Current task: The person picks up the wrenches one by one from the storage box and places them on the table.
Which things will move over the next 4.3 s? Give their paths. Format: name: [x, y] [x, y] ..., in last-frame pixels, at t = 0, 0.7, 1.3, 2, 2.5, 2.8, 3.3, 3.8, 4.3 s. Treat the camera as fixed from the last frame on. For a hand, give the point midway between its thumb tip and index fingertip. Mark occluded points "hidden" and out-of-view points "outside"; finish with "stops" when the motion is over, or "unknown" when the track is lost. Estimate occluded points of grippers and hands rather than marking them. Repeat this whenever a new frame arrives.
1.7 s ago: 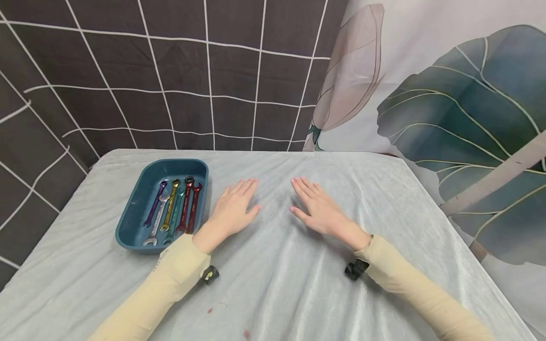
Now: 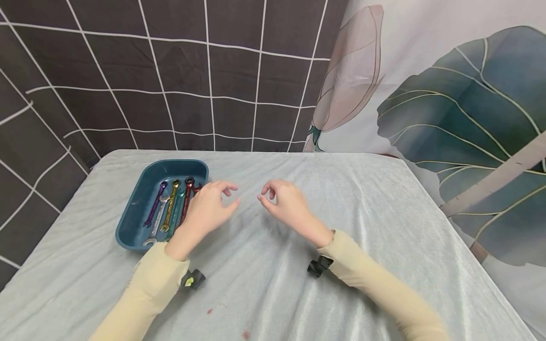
left hand: [241, 195] [226, 191] [205, 185] [181, 175] [163, 172] [151, 170] [142, 177] [138, 180] [138, 184]
right hand: [264, 196] [248, 190] [236, 189] [223, 185] [216, 185] [214, 186] [209, 183] [202, 183] [202, 182]

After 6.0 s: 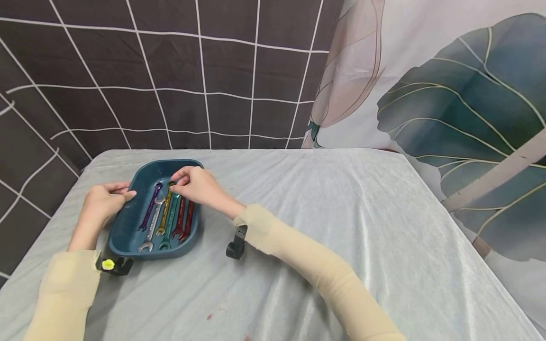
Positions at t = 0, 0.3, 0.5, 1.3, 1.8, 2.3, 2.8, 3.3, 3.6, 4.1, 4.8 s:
right hand: [173, 185] [170, 186] [169, 186] [163, 186] [159, 188] [152, 192] [150, 197] [151, 194] [150, 191] [151, 191] [147, 197]

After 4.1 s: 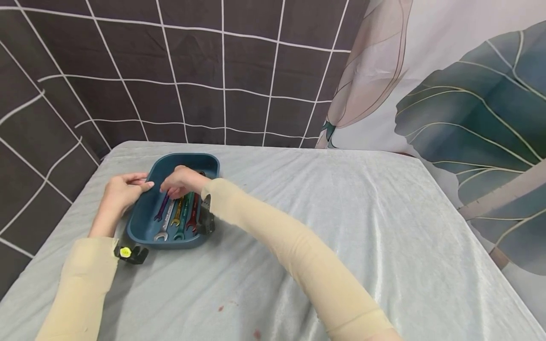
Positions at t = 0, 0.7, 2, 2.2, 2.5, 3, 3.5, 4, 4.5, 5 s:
purple wrench: [165, 198] [165, 198] [160, 200] stops
right hand: [168, 183] [165, 189] [163, 192] [160, 194] [160, 197] stops

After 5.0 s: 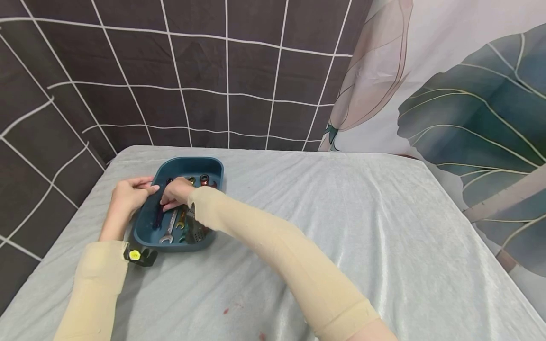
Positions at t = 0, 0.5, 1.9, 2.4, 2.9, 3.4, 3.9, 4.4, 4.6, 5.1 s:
purple wrench: [162, 205] [163, 204] [178, 192] [186, 186] [192, 182] [200, 182] [210, 186] [217, 189] [220, 190] [226, 194]
right hand: [165, 204] [164, 205] [178, 193] [186, 186] [194, 181] [201, 181] [212, 184] [219, 188] [221, 190] [227, 193]

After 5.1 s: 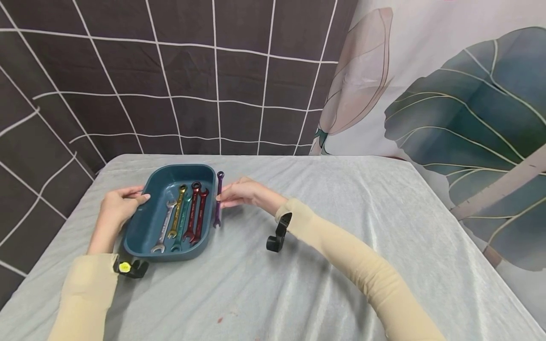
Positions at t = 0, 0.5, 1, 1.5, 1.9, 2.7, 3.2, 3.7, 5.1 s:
purple wrench: [218, 200] [222, 205] [224, 209] [225, 211] stops
right hand: [219, 198] [222, 205] [225, 208] [227, 210] [226, 212] [227, 213] [231, 210] [231, 203] [221, 189]

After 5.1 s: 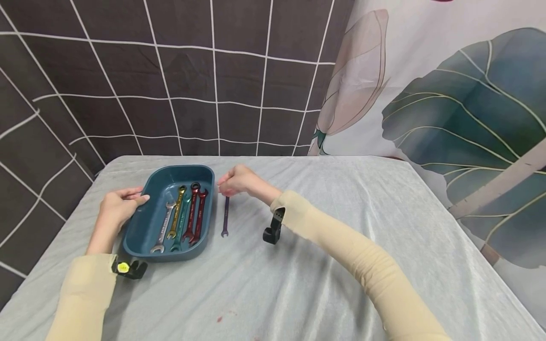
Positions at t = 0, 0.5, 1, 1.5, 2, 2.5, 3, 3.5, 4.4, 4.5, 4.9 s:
right hand: [220, 189] [211, 190] [199, 195] [190, 199] [182, 202] [178, 205] [173, 207] [167, 210] stops

